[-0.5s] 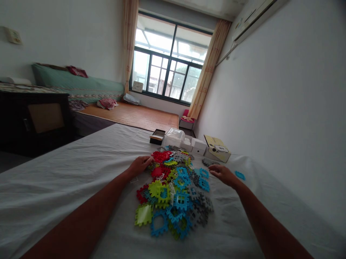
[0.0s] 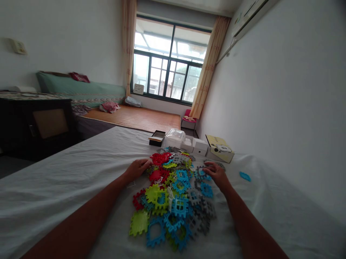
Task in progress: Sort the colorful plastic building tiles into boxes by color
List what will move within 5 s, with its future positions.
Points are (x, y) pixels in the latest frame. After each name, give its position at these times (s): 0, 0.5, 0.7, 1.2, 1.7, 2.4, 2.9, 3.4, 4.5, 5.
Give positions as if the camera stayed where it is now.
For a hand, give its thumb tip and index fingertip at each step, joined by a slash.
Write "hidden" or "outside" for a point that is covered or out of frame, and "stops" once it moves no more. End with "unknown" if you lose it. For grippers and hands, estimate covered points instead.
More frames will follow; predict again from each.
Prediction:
grey frame tile: (201, 171) (216, 172) (217, 174) (215, 173) (213, 173) hidden hidden hidden hidden hidden
grey frame tile: (197, 184) (197, 184) (197, 184) (197, 184) (200, 183) (214, 172) stops
grey round-hole tile: hidden hidden hidden hidden hidden hidden hidden (193, 177) (230, 177) (224, 175)
right hand: (206, 169)/(205, 165) (220, 169)/(220, 168) (216, 175)/(216, 172) (204, 179)/(202, 179) (198, 188)/(196, 181) (214, 171)/(213, 169) (198, 178)/(196, 170) (192, 178)/(188, 171) (232, 172)/(231, 170) (223, 175)/(222, 171)

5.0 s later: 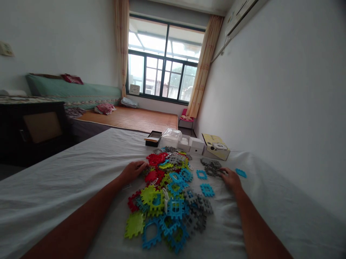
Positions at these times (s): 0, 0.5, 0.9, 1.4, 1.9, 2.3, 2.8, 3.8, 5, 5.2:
grey square tile: (190, 195) (190, 195) (191, 191) (214, 166) (212, 167) (214, 167) hidden hidden hidden hidden
grey toothed tile: hidden hidden hidden (202, 201) (202, 201) (202, 197) (211, 175) (213, 169) hidden hidden
grey window tile: hidden hidden hidden hidden hidden hidden (200, 203) (200, 199) (217, 168) (215, 169)
right hand: (220, 173)/(218, 169) (208, 174)/(207, 171) (192, 202)/(187, 186) (218, 166)/(218, 166) (213, 173)/(212, 170) (207, 211)/(199, 194) (212, 174)/(211, 173) (203, 210)/(199, 197) (224, 169)/(224, 165) (222, 171)/(220, 164)

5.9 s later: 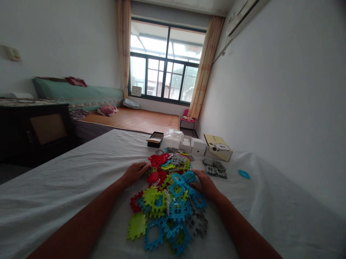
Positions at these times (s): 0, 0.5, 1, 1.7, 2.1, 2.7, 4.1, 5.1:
grey plastic tile: (180, 160) (180, 160) (176, 159) (211, 162) (214, 164) hidden hidden hidden
right hand: (191, 184)/(190, 171) (191, 177)/(190, 170) (175, 163)/(176, 155) (217, 159)/(220, 160) (219, 160)/(221, 161) (201, 161)/(201, 157) (208, 160)/(208, 159) (184, 170)/(183, 160)

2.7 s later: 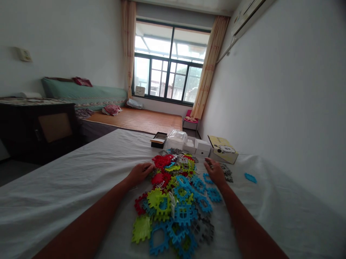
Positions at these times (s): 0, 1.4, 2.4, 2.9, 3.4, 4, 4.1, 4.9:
grey plastic tile: hidden hidden (190, 167) (215, 166) (222, 168) (219, 169) (219, 169) hidden
grey plastic tile: hidden hidden hidden hidden hidden hidden (172, 169) (221, 168)
right hand: (206, 164)/(206, 159) (214, 162)/(213, 161) (189, 172)/(188, 162) (219, 160)/(220, 160) (225, 162)/(227, 161) (172, 174)/(170, 174) (175, 171)/(172, 170) (224, 163)/(225, 163)

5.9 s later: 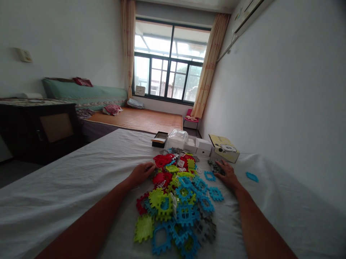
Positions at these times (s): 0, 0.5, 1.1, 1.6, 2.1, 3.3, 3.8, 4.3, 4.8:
blue square frame tile: (210, 176) (210, 176) (210, 176) (211, 177) (252, 175) (250, 173) (252, 175) hidden hidden
blue window tile: (216, 194) (216, 194) (216, 194) (216, 194) (216, 194) (216, 194) (221, 183) (250, 171) (252, 175)
right hand: (215, 173)/(217, 162) (226, 169)/(221, 163) (231, 170)/(226, 163) (214, 181)/(211, 178) (261, 177)/(259, 175) (242, 172)/(241, 169) (227, 189)/(221, 178) (240, 169)/(241, 167) (207, 185)/(205, 181)

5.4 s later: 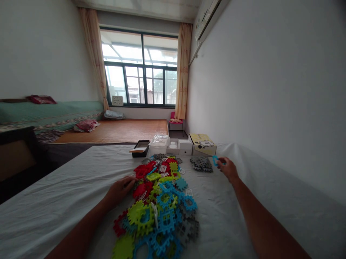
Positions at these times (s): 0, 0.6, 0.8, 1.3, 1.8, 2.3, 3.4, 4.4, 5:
blue cut-out tile: (217, 161) (223, 165) (222, 165) (224, 165) (222, 164) stops
blue toothed tile: hidden hidden hidden hidden (181, 184) (181, 184) (222, 171) stops
blue plastic tile: hidden hidden hidden hidden hidden hidden hidden (179, 195) (185, 181)
right hand: (217, 162)/(216, 160) (224, 167)/(225, 161) (224, 168)/(222, 163) (230, 168)/(229, 162) (222, 167)/(225, 162) (185, 187)/(180, 176) (220, 171)/(225, 167) (188, 193)/(183, 185) (191, 178)/(189, 181)

